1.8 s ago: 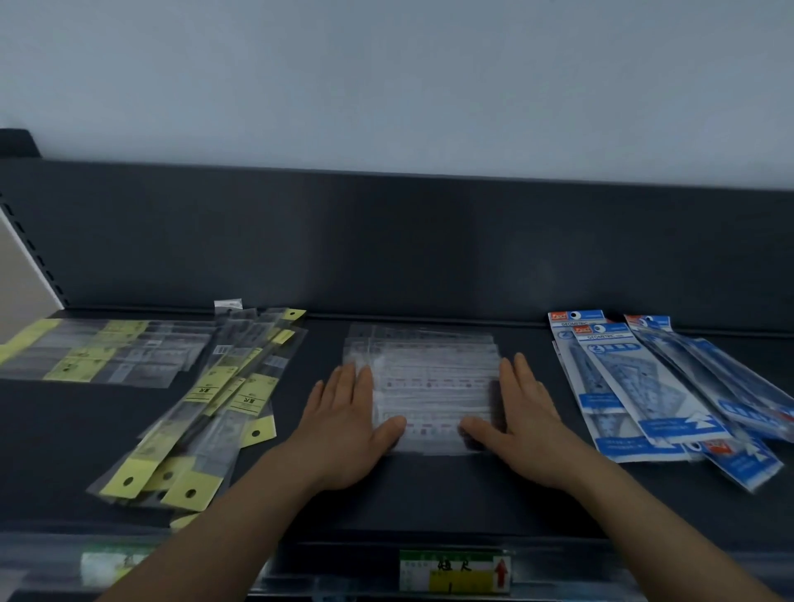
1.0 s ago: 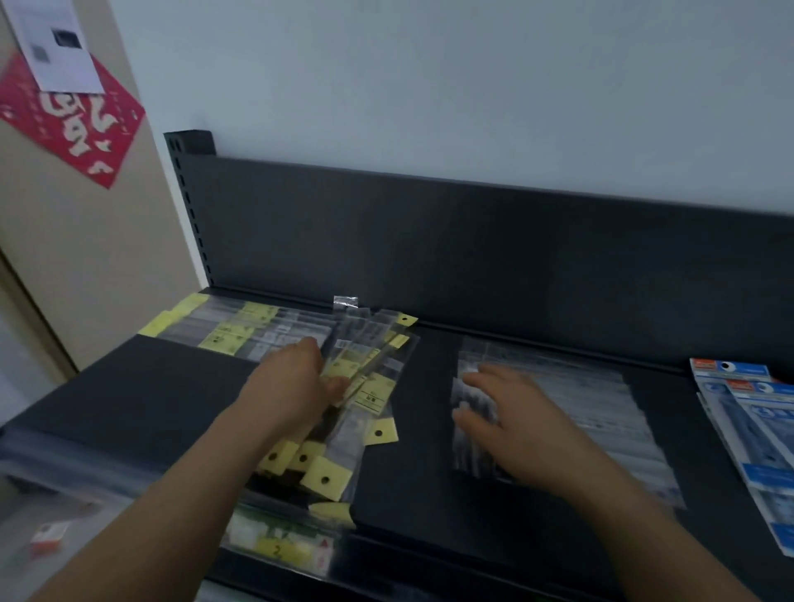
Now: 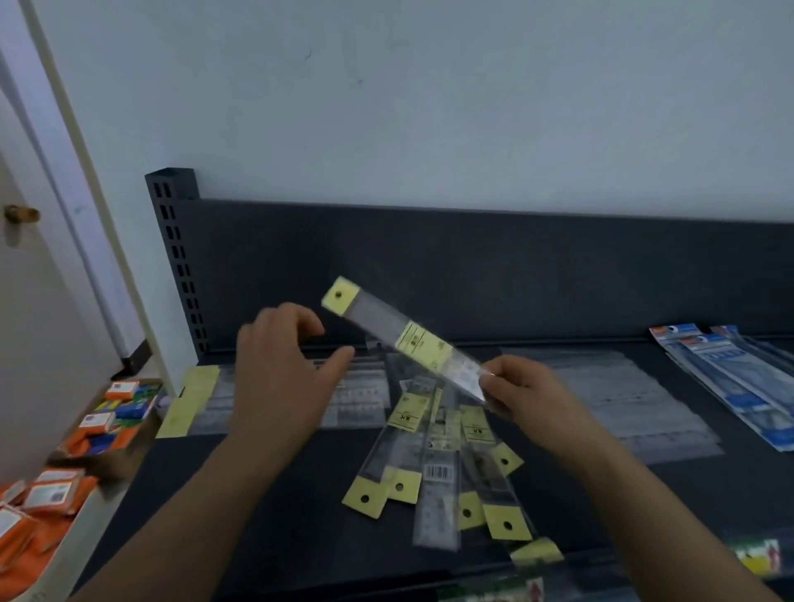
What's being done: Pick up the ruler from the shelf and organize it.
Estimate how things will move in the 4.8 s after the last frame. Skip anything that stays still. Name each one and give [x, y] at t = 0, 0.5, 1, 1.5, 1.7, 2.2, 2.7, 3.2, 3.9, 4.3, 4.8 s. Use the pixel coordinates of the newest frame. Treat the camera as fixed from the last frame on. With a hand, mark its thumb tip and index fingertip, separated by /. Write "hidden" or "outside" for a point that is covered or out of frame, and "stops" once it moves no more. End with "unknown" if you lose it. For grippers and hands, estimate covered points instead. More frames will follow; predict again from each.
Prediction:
bunch of yellow-tagged rulers: [416, 341] [378, 393] [419, 421] [406, 396] [401, 395] [366, 376] [396, 400] [401, 379] [406, 392] [413, 398] [432, 390]
yellow-tagged ruler: hidden hidden hidden [438, 417] [423, 406] [437, 335] hidden hidden hidden hidden hidden
yellow-tagged ruler: hidden hidden hidden hidden [463, 420] [476, 427] [441, 425] [456, 407] [477, 363] [479, 378] [478, 327]
left hand: [351, 346]/[323, 325] [384, 414]/[374, 427] [429, 448]/[408, 426] [455, 449]/[410, 420] [427, 438]/[409, 415] [430, 370]/[387, 370] [424, 411]/[406, 430] [438, 418]/[419, 405] [467, 387]/[445, 390] [460, 395]/[458, 388] [476, 444]/[465, 434]
right hand: [480, 373]/[483, 393] [451, 432]/[452, 403] [458, 438]/[453, 402] [461, 386]/[444, 372] [460, 367]/[446, 327] [489, 344]/[484, 355] [476, 379]/[453, 373] [475, 385]/[471, 375] [496, 383]/[491, 394] [482, 396]/[472, 395] [476, 344]/[473, 352]

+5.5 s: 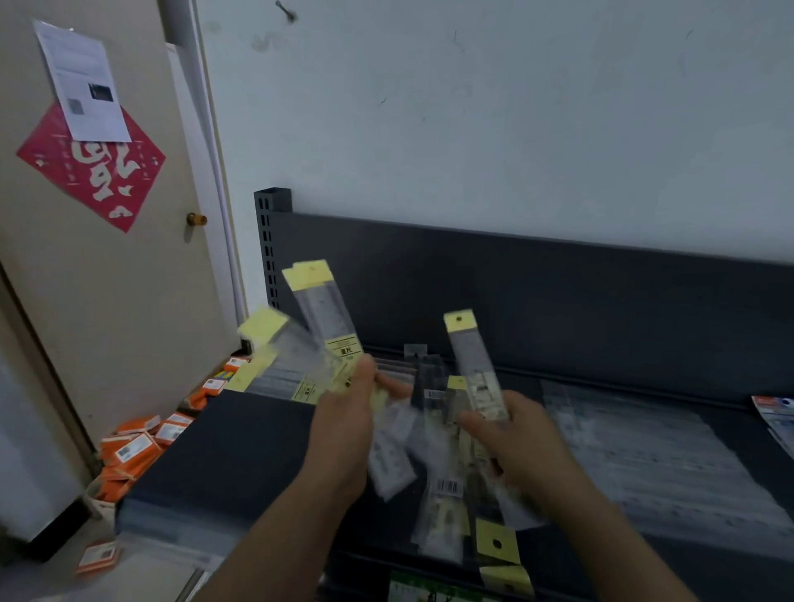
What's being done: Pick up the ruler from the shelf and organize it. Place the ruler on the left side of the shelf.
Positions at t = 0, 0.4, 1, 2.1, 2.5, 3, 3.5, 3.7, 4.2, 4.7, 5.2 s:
bunch of yellow-tagged rulers: [345, 362] [385, 420] [390, 444] [375, 447] [373, 454] [405, 436] [394, 449] [393, 443] [388, 451] [385, 455] [388, 443]
yellow-tagged ruler: [488, 476] [487, 480] [530, 415] hidden hidden hidden hidden hidden hidden hidden hidden
yellow-tagged ruler: hidden [452, 452] [452, 452] [444, 459] [472, 426] hidden hidden hidden hidden hidden hidden
yellow-tagged ruler: hidden hidden hidden hidden [444, 444] [444, 444] [453, 444] [454, 443] [455, 445] [505, 426] [412, 423]
left hand: [371, 354]/[402, 386] [407, 401]/[414, 415] [408, 428]/[416, 438] [392, 442]/[402, 430] [391, 449]/[400, 438] [425, 419]/[424, 412] [416, 433]/[417, 429] [414, 427]/[410, 413] [406, 435]/[403, 428] [401, 438]/[408, 438] [416, 420]/[419, 420]
right hand: [458, 407]/[466, 415] [454, 412]/[436, 400] [534, 431]/[522, 432] [419, 461]/[466, 445] [473, 438]/[496, 459] [459, 441]/[466, 434] [456, 450]/[489, 441] [465, 446]/[496, 435] [473, 440]/[503, 439] [510, 427]/[517, 454] [469, 457]/[459, 433]

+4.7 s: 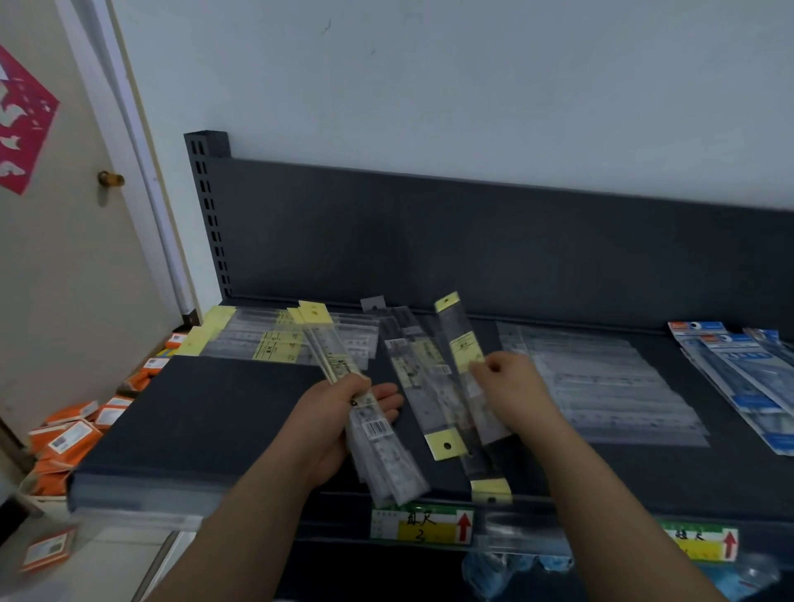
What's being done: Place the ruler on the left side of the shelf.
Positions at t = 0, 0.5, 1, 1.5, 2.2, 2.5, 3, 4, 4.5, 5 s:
bunch of yellow-tagged rulers: [357, 400] [360, 388] [343, 404] [344, 404] [326, 372] [358, 392] [362, 396] [349, 384] [352, 377] [358, 362]
yellow-tagged ruler: [469, 362] [381, 368] hidden hidden hidden hidden hidden hidden hidden hidden
yellow-tagged ruler: [418, 387] [418, 387] [414, 382] [416, 382] [428, 380] [424, 352] [403, 377] [355, 367] hidden hidden
yellow-tagged ruler: [434, 366] [434, 366] [434, 366] [434, 366] [434, 366] [434, 366] [434, 366] [435, 341] [435, 304] [458, 309]
left hand: [372, 382]/[379, 382] [386, 364]/[388, 364] [354, 386]/[379, 393] [355, 386]/[377, 395] [329, 312]/[366, 352] [381, 354]/[420, 379] [398, 351]/[429, 382] [362, 367]/[383, 365] [385, 355]/[389, 358] [401, 355]/[399, 342]
right hand: [474, 363]/[481, 386] [437, 393]/[426, 374] [409, 416]/[436, 406] [425, 402]/[454, 406] [503, 382]/[483, 371] [476, 323]/[484, 295] [443, 330]/[447, 300] [427, 355]/[453, 345] [435, 313]/[432, 310] [494, 293]/[498, 298]

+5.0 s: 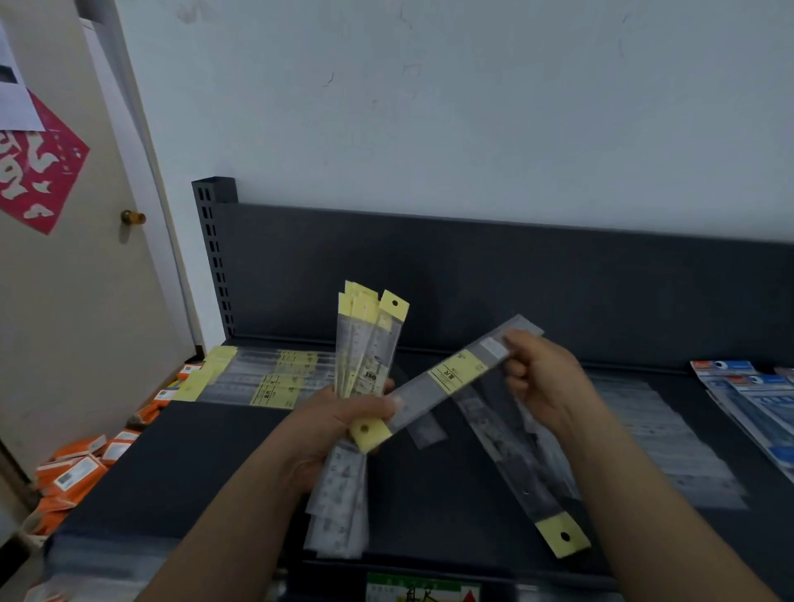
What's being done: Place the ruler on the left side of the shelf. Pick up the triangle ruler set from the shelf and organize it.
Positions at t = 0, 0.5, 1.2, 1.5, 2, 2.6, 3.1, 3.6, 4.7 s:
bunch of yellow-tagged rulers: [355, 412] [361, 409] [353, 454] [373, 474] [391, 465] [514, 460] [521, 472] [450, 416] [404, 477]
yellow-tagged ruler: [447, 379] [391, 387] hidden hidden hidden hidden hidden hidden hidden
yellow-tagged ruler: [509, 459] [509, 459] [500, 458] [499, 451] [516, 426] [645, 452] [563, 465] hidden hidden
left hand: [400, 406]/[399, 389] [402, 382]/[394, 376] [390, 412]/[390, 423] [412, 433]/[409, 443] [430, 429]/[427, 436] [545, 416]/[555, 431] [548, 442]/[553, 433] [461, 388]/[456, 379] [366, 472]/[363, 450]
right hand: [499, 336]/[503, 341] [450, 409]/[449, 407] [522, 501]/[546, 490] [543, 512]/[552, 479] [572, 442]/[565, 425] [679, 306]/[710, 308] [540, 365]/[522, 366] [476, 461]/[465, 465] [471, 471]/[460, 463]

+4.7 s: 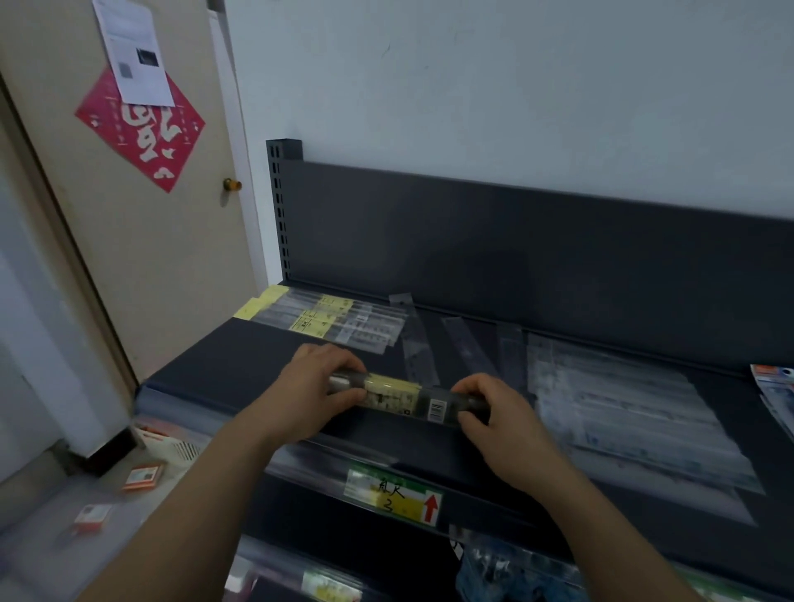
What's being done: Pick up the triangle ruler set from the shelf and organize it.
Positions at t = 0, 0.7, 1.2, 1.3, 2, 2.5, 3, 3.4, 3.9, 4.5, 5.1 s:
bunch of yellow-tagged rulers: [395, 396] [312, 326] [305, 347] [299, 350] [304, 371] [292, 374] [281, 370] [275, 364] stops
short clear ruler: [416, 341] [416, 341] [416, 341] [416, 341] [416, 341] [416, 341] [406, 332] [425, 347] [405, 331] [363, 319] [397, 336]
short clear ruler: [471, 350] [471, 350] [471, 350] [471, 350] [471, 350] [471, 350] [471, 350] [471, 350] [471, 350] [446, 326] [439, 369]
left hand: [367, 390]/[368, 373] [280, 311]/[281, 304] [274, 336]/[290, 304] [265, 345]/[282, 310] [298, 334]/[302, 302] [280, 343]/[291, 309] [303, 328]/[318, 299] [354, 354]/[363, 322] [405, 317]/[411, 322] [363, 290]/[376, 302] [421, 333]/[415, 346]
right hand: [458, 406]/[448, 397] [354, 328]/[351, 316] [316, 350]/[345, 317] [306, 360]/[336, 323] [335, 336]/[374, 314] [307, 349]/[355, 319] [394, 344]/[421, 336] [422, 370]/[440, 371] [408, 341]/[410, 359] [470, 344]/[467, 350] [480, 351]/[470, 324]

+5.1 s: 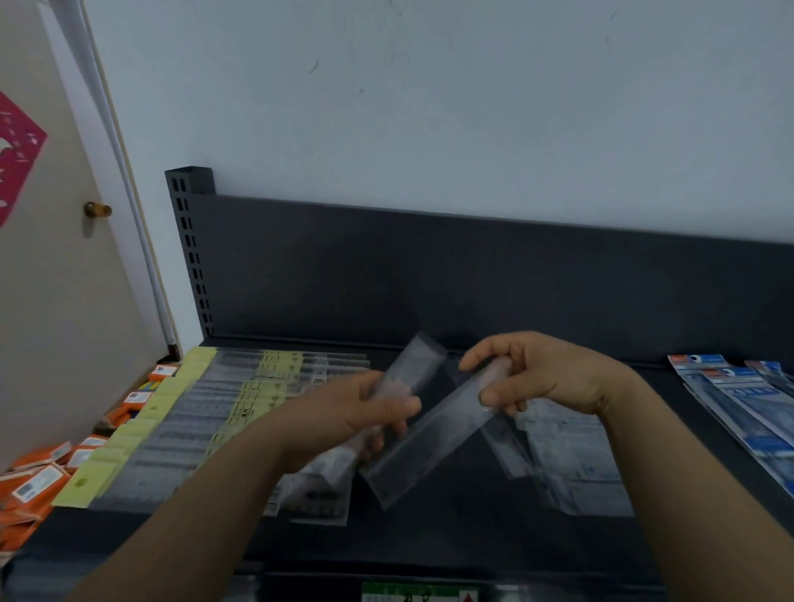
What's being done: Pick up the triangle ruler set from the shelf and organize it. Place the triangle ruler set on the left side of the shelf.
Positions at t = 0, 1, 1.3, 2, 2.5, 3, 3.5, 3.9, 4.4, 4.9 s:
short clear ruler: [385, 403] [368, 413] [386, 425] [413, 427] [601, 460] [651, 488] [671, 515] [653, 479] [658, 508] [663, 519]
short clear ruler: [437, 432] [420, 385] hidden hidden hidden hidden hidden hidden hidden hidden
short clear ruler: [496, 432] [425, 374] hidden hidden hidden hidden hidden hidden hidden hidden
left hand: [425, 405]/[411, 415] [378, 390]/[391, 383] [389, 405]/[407, 394] [365, 383]/[344, 344] [516, 425]/[523, 428] [592, 475]/[570, 471] [622, 515]/[579, 477] [607, 462]/[569, 437] [628, 508]/[582, 434] [607, 498]/[578, 463]
right hand: [482, 406]/[461, 374] [422, 371]/[427, 384] [389, 406]/[402, 370] [465, 460]/[452, 463] [655, 474]/[619, 455] [708, 510]/[688, 489] [715, 540]/[701, 503] [695, 494]/[669, 457] [694, 517]/[650, 462] [710, 522]/[682, 452]

